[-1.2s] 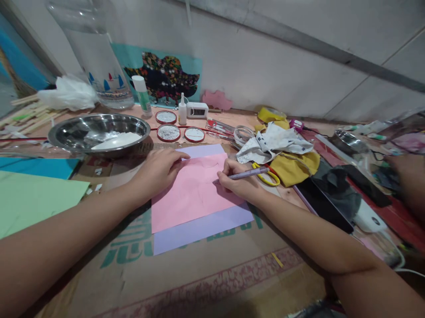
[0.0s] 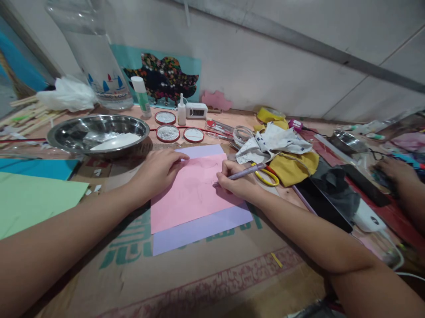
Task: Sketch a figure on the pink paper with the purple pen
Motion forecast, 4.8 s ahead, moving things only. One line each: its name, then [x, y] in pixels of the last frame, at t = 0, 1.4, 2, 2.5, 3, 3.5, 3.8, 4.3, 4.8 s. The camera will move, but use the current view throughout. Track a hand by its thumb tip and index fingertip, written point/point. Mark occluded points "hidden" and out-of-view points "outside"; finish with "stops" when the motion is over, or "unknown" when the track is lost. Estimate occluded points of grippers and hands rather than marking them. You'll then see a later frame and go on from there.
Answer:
right hand: [215, 175]/[225, 178] [215, 176]/[225, 178] [216, 180]/[226, 182] [216, 181]/[226, 182] [215, 182]/[226, 183] [218, 181]/[230, 183] [218, 181]/[230, 183] [216, 183]/[228, 185] [215, 184]/[227, 185]

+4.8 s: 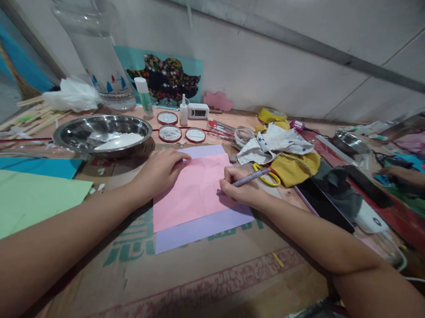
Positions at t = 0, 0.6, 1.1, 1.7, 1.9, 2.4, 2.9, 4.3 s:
purple pen: [245, 180] [245, 179] [244, 179] [247, 177] [247, 177] [246, 179] [247, 180] [247, 166]
left hand: [186, 162]/[189, 161] [185, 163]/[189, 160] [186, 163]/[189, 161] [185, 163]/[189, 160] [185, 163]/[189, 161] [185, 163]/[189, 161] [186, 163]/[190, 161] [173, 172]/[179, 159]
right hand: [217, 183]/[229, 185] [218, 184]/[228, 185] [220, 185]/[231, 187] [220, 181]/[232, 183] [221, 181]/[232, 183] [221, 184]/[231, 185] [221, 187]/[231, 188] [224, 161]/[232, 168]

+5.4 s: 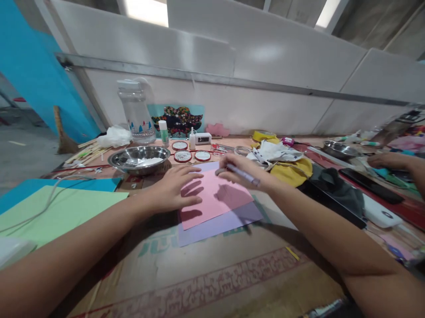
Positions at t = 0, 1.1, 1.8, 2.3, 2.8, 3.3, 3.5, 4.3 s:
purple pen: [240, 173] [222, 201] [224, 201] [231, 201] [227, 202] [227, 201] [222, 203] [225, 201]
left hand: [201, 202]/[203, 180] [200, 219]/[203, 184] stops
right hand: [219, 174]/[222, 171] [203, 197]/[202, 197] [203, 195]/[203, 195] [205, 205]/[205, 203] [202, 201]/[202, 201] [203, 201]/[202, 201] [200, 197]/[200, 196] [201, 196]/[201, 195]

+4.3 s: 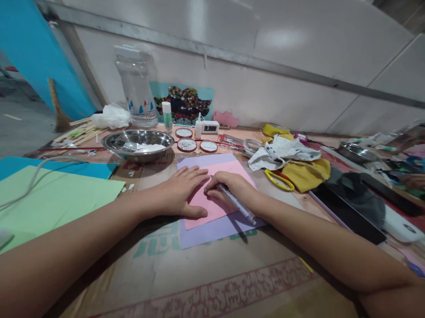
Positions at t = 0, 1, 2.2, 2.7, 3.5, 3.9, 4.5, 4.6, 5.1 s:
purple pen: [233, 200] [234, 199] [232, 203] [227, 205] [249, 179] [271, 151] [254, 166] [267, 160] [235, 168]
left hand: [204, 217]/[209, 179] [203, 216]/[209, 178] [203, 216]/[209, 179] [204, 217]/[210, 179] [205, 214]/[211, 178] [195, 178]/[201, 178] [193, 179]/[197, 176] [196, 181]/[197, 176] [198, 182]/[197, 177]
right hand: [207, 192]/[207, 191] [208, 194]/[208, 193] [208, 192]/[208, 192] [205, 193]/[206, 193] [227, 169]/[227, 168] [245, 140]/[236, 156] [233, 152]/[228, 170] [233, 155]/[235, 160] [206, 167]/[213, 173]

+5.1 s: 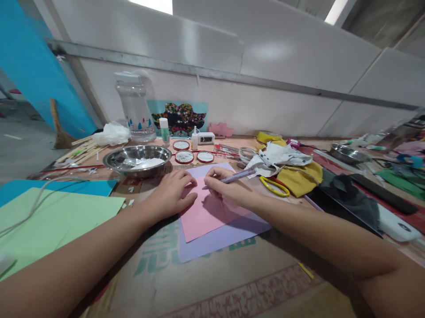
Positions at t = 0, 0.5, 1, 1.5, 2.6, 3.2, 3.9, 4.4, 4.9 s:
purple pen: [230, 178] [236, 183] [230, 187] [228, 186] [228, 186] [228, 185] [228, 184] [227, 185] [226, 188]
right hand: [202, 179]/[210, 184] [207, 179]/[216, 181] [203, 190]/[214, 192] [204, 189]/[215, 193] [205, 190]/[215, 192] [206, 190]/[215, 192] [206, 194]/[215, 194] [207, 195]/[215, 194] [207, 197]/[215, 196]

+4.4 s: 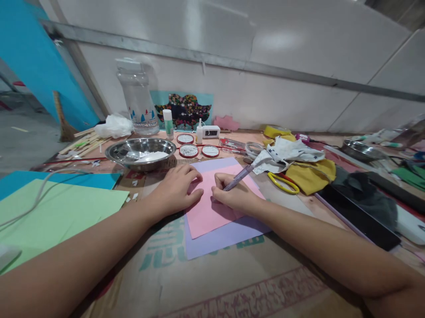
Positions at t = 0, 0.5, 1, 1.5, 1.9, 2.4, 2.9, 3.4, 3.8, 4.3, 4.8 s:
right hand: [212, 191]/[221, 191] [213, 194]/[221, 193] [213, 195]/[222, 193] [202, 188]/[211, 192] [207, 187]/[219, 189] [206, 188]/[217, 189] [208, 188]/[217, 191] [207, 190]/[218, 190] [207, 191]/[218, 191] [207, 194]/[218, 193] [207, 195]/[219, 193]

